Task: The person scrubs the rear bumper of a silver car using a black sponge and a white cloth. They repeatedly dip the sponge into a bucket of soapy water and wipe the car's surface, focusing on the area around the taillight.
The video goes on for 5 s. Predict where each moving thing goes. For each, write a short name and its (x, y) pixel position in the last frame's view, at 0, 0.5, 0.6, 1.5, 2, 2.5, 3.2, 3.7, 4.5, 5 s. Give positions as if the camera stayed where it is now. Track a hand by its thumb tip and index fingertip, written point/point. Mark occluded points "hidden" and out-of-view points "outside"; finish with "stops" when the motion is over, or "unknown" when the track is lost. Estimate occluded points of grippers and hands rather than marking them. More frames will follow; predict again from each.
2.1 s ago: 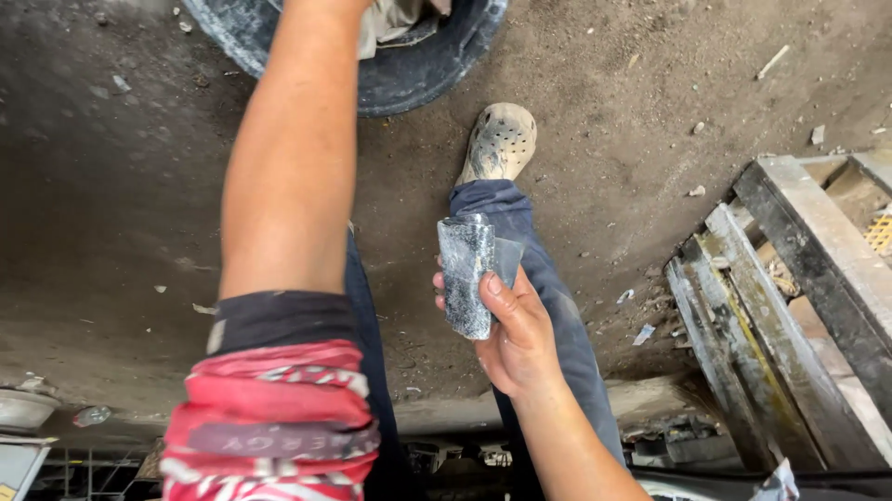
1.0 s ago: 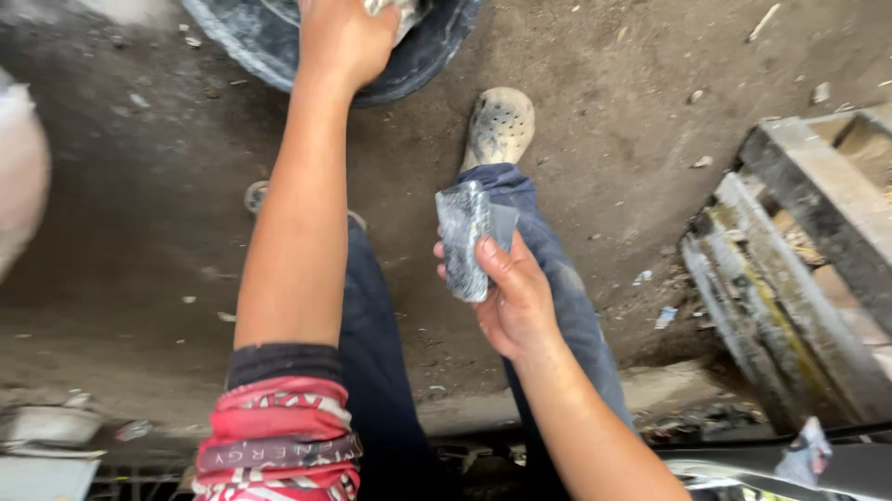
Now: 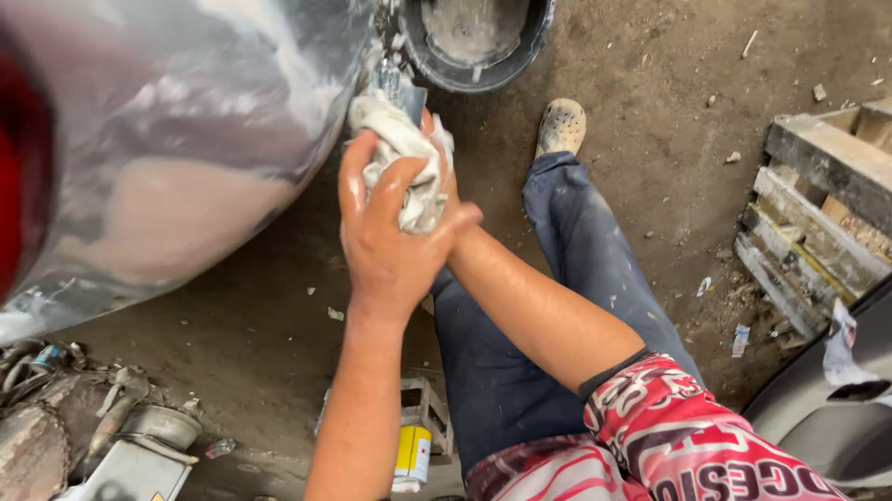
white cloth rag: (401, 159) (177, 170) (186, 171) (170, 165) (165, 148) (173, 159) (174, 145) (170, 154) (171, 145) (165, 145)
black sanding sponge wrapped in sandpaper: (401, 95) (350, 146) (348, 147) (333, 108) (355, 95) (339, 113) (341, 118) (366, 95) (324, 141) (358, 109)
left hand: (464, 211)/(411, 159) (229, 240)/(237, 235) (237, 231)/(253, 225) (235, 222)/(251, 212) (232, 218)/(251, 207) (235, 217)/(251, 208) (234, 214)/(253, 200) (231, 217)/(251, 203) (226, 217)/(250, 199) (222, 219)/(247, 199)
right hand: (425, 116)/(390, 111) (341, 146)/(348, 119) (342, 142)/(364, 106) (337, 126)/(363, 84) (337, 133)/(366, 94) (339, 125)/(367, 86) (334, 140)/(363, 98) (347, 115)/(373, 77) (331, 141)/(363, 108) (338, 139)/(370, 106)

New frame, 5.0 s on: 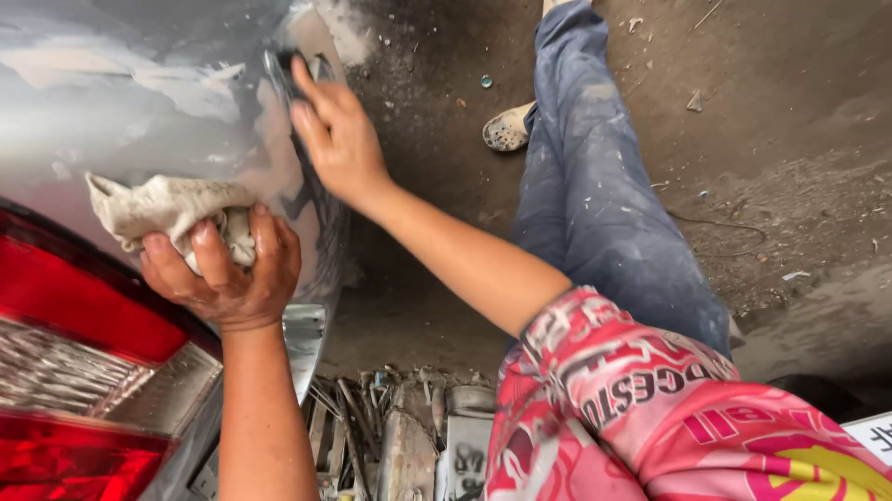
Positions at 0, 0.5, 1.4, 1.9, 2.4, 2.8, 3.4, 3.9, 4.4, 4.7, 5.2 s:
black sanding sponge wrapped in sandpaper: (290, 84) (305, 92) (270, 68) (289, 96) (273, 68) (272, 54) (276, 83) (276, 60) (296, 132) (300, 131) (294, 91)
right hand: (298, 120)/(298, 72) (302, 115)/(300, 71) (283, 113)/(280, 54) (292, 120)/(284, 62) (285, 115)/(271, 53) (288, 99)/(278, 43) (284, 134)/(268, 72) (290, 102)/(280, 43) (299, 145)/(296, 92) (302, 135)/(302, 85) (296, 123)/(295, 69)

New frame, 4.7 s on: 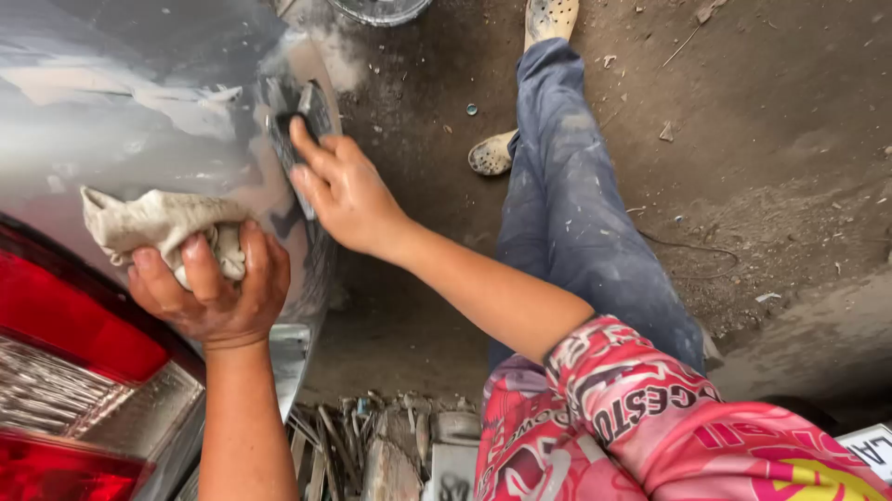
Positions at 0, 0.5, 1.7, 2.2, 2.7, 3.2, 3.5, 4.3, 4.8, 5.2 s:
black sanding sponge wrapped in sandpaper: (294, 150) (289, 111) (264, 80) (292, 139) (270, 66) (283, 145) (270, 78) (283, 126) (281, 104) (274, 75)
right hand: (295, 154)/(297, 106) (290, 142)/(290, 91) (278, 110)/(283, 64) (295, 154)/(297, 105) (283, 115)/(287, 69) (288, 151)/(289, 101) (281, 117)/(284, 69) (286, 146)/(294, 96) (285, 145)/(289, 91) (287, 125)/(294, 75)

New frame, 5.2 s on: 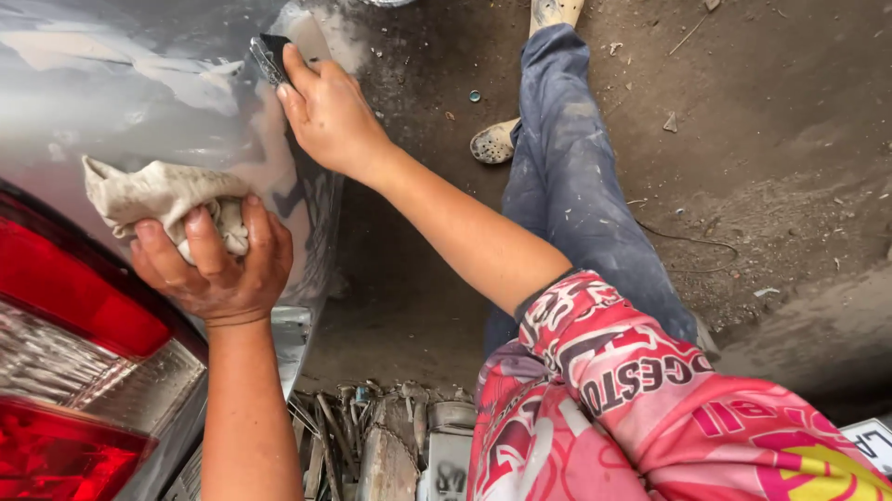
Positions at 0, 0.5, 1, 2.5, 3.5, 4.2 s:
white cloth rag: (167, 199) (173, 214) (175, 211) (178, 204) (178, 192) (216, 127)
black sanding sponge wrapped in sandpaper: (273, 63) (286, 138) (259, 117) (288, 125) (416, 100) outside
left hand: (252, 240)/(246, 214) (251, 241)/(248, 214) (253, 239)/(245, 212) (263, 235)/(239, 219) (237, 225)/(230, 218) (272, 100)/(278, 118)
right hand: (286, 114)/(293, 63) (293, 152)/(298, 100) (272, 160)/(269, 96) (290, 144)/(281, 104) (418, 106)/(407, 67) (461, 1)/outside

